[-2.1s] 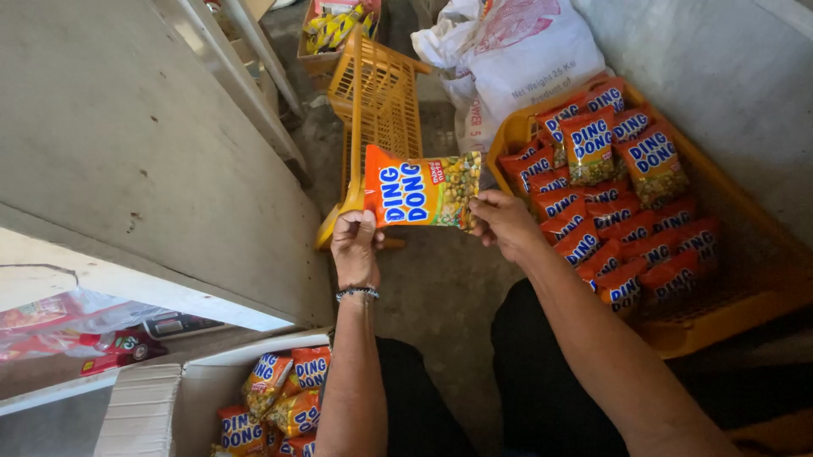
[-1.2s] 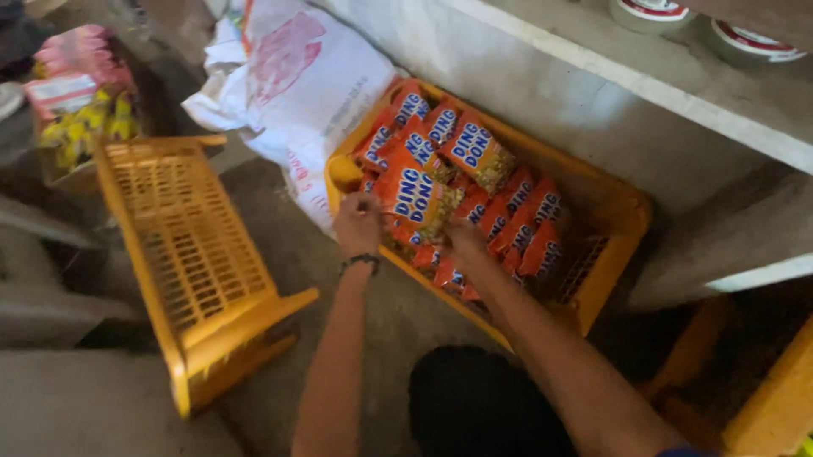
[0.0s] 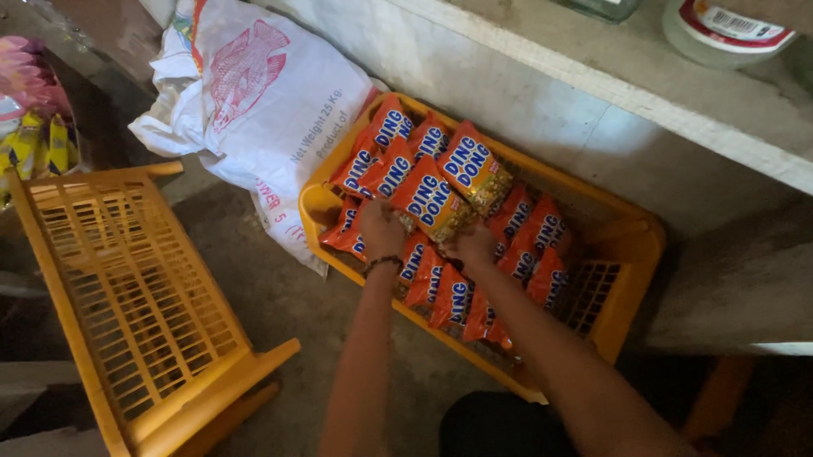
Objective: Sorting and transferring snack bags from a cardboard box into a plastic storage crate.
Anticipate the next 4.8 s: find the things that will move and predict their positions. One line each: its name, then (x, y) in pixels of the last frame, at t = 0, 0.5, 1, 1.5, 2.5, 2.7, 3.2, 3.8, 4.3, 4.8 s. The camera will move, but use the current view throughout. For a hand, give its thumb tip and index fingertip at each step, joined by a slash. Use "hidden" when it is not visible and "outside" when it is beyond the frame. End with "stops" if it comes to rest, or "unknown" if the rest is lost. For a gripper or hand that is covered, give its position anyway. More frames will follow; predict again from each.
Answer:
orange Ding Dong snack bag: (432, 203) (413, 223) stops
left hand: (395, 213)/(390, 210) (360, 295)/(356, 286) outside outside outside outside outside outside outside outside
right hand: (457, 231)/(460, 223) (452, 247)/(459, 241) (246, 440)/(248, 428) outside outside outside outside outside outside outside

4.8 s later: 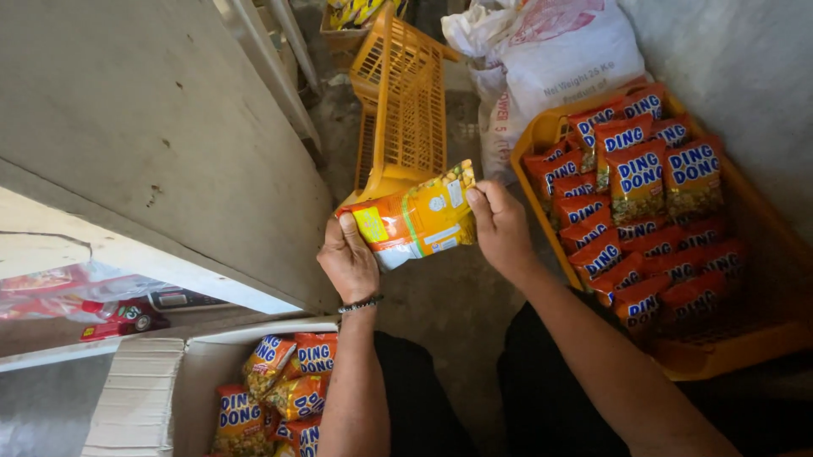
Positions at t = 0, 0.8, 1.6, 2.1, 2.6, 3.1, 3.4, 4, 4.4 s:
orange Ding Dong snack bag: (413, 220) (454, 213) (445, 238) (447, 256) (445, 258) (439, 255) (431, 257) (428, 260) (425, 188)
left hand: (349, 212)/(354, 210) (443, 251)/(409, 206) (421, 231)/(437, 220) (413, 232)/(413, 224) (395, 223)/(404, 222) (379, 221)/(400, 213) (366, 223)/(394, 217) (387, 220)/(397, 226) (346, 223)/(380, 216)
right hand: (469, 193)/(473, 194) (485, 183)/(482, 191) (449, 192)/(443, 186) (444, 211)/(446, 207) (449, 205)/(446, 209) (452, 200)/(443, 208) (450, 203)/(440, 212) (430, 230)/(431, 231) (471, 181)/(463, 184)

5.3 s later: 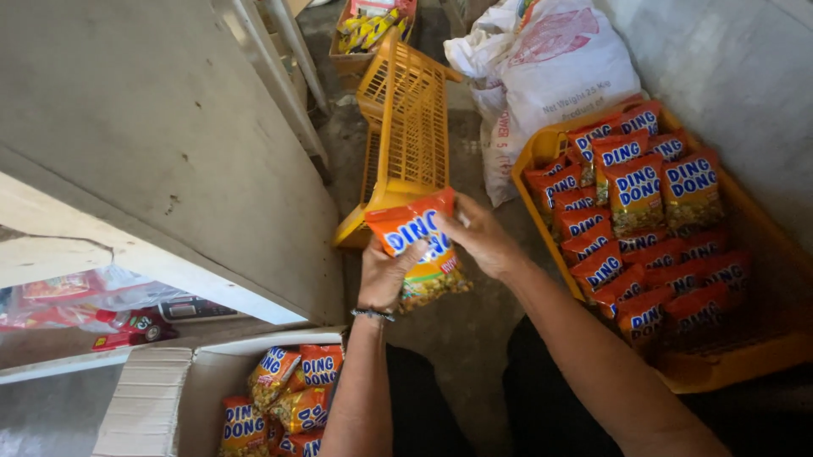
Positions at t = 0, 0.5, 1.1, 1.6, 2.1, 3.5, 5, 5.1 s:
orange Ding Dong snack bag: (420, 249) (437, 252) (433, 259) (438, 255) (455, 237) (440, 232) (379, 224) (383, 222)
left hand: (423, 243)/(413, 220) (421, 232)/(421, 220) (403, 233)/(407, 224) (399, 226)/(408, 220) (439, 239)/(440, 225) (451, 255)/(435, 228) (376, 228)/(369, 209) (377, 229)/(368, 210)
right hand: (437, 218)/(429, 199) (442, 218)/(441, 206) (442, 219)/(437, 215) (447, 210)/(444, 207) (476, 185)/(474, 187) (453, 187)/(451, 187) (431, 228)/(427, 232) (436, 226)/(431, 227)

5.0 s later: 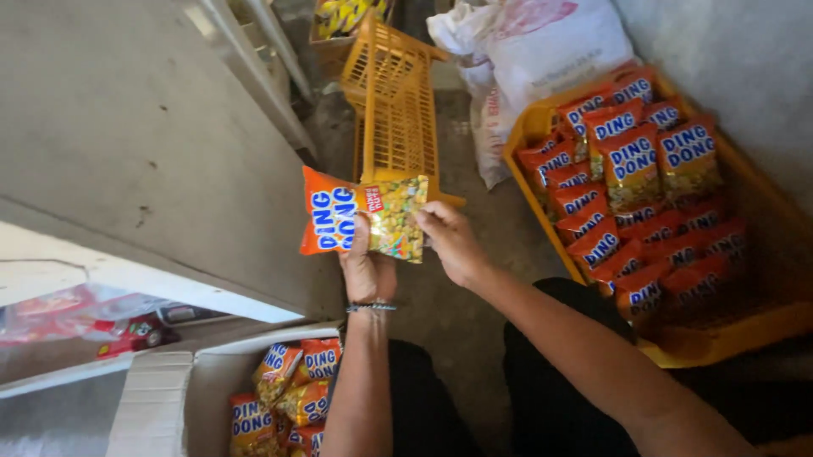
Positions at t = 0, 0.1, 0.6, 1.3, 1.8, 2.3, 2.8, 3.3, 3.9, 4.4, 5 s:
orange Ding Dong snack bag: (365, 216) (370, 213) (399, 208) (404, 228) (414, 223) (406, 215) (389, 218) (448, 165) (666, 142) (715, 171) (701, 187)
left hand: (360, 220)/(353, 201) (361, 220)/(352, 202) (327, 222)/(343, 214) (329, 221)/(346, 222) (359, 218)/(378, 219) (354, 219)/(358, 219) (335, 219)/(344, 210) (419, 122)/(419, 135) (661, 143)/(649, 120) (631, 209)/(625, 208) (664, 214)/(660, 210)
right hand: (419, 215)/(415, 220) (425, 214)/(419, 215) (451, 188)/(447, 195) (444, 191)/(436, 196) (458, 183)/(450, 191) (454, 178)/(454, 174) (441, 190)/(445, 195) (510, 175)/(506, 173) (700, 162)/(696, 164) (769, 183)/(760, 183) (761, 191)/(746, 190)

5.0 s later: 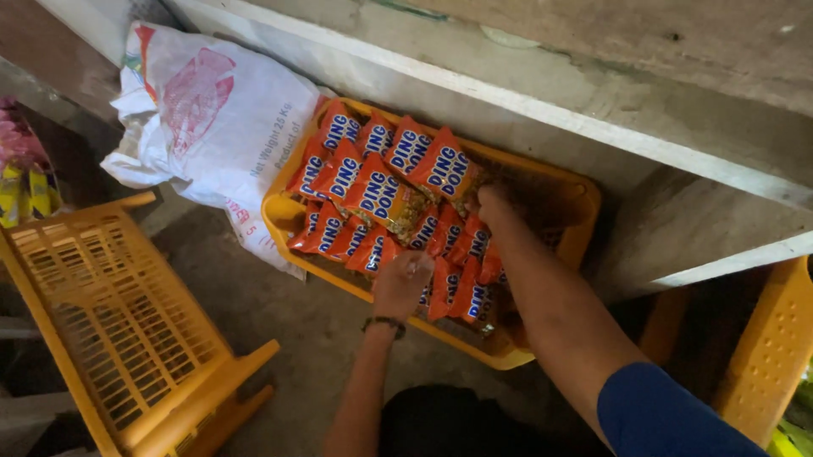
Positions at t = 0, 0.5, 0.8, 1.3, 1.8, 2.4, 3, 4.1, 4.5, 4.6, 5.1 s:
orange Ding Dong snack bag: (452, 174) (443, 165) (450, 165) (441, 163) (433, 181) stops
left hand: (426, 267)/(422, 260) (440, 239)/(433, 240) (402, 244)/(400, 250) (424, 261)/(404, 245) (383, 264)/(374, 248) outside outside outside outside outside outside
right hand: (479, 173)/(471, 177) (475, 175)/(475, 175) (476, 172)/(489, 168) (433, 182)/(452, 145) (357, 225)/(366, 203) outside outside outside outside outside outside

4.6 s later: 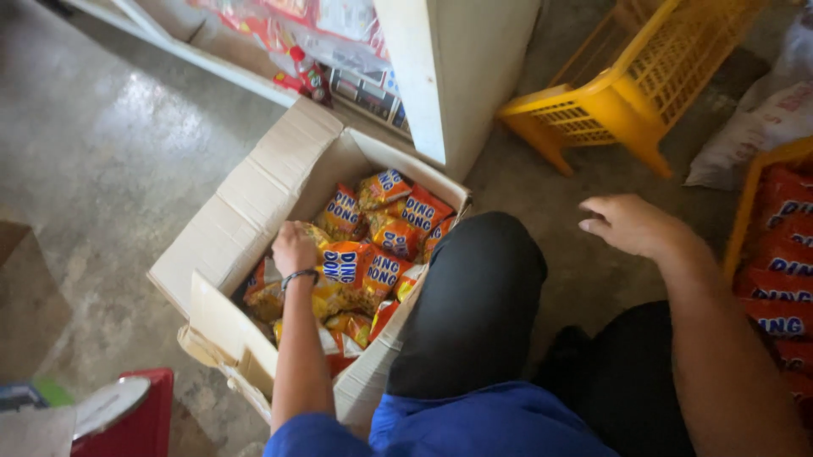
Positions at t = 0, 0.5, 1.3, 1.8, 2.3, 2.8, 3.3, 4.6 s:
orange Ding Dong snack bag: (333, 260) (535, 149) (651, 133) (662, 133) (662, 135) (660, 134) (689, 127) (685, 115)
left hand: (297, 221)/(299, 230) (456, 81)/(465, 92) (563, 98)/(574, 99) (567, 97)/(575, 98) (565, 98)/(563, 98) (567, 96)/(572, 103) (595, 87)/(608, 89) (584, 100)/(594, 112)
right hand: (581, 226)/(581, 209) (558, 185)/(563, 151) (687, 138)/(682, 142) (706, 135)/(701, 142) (711, 133)/(703, 140) (709, 135)/(695, 140) (735, 131)/(721, 136) (738, 124)/(729, 123)

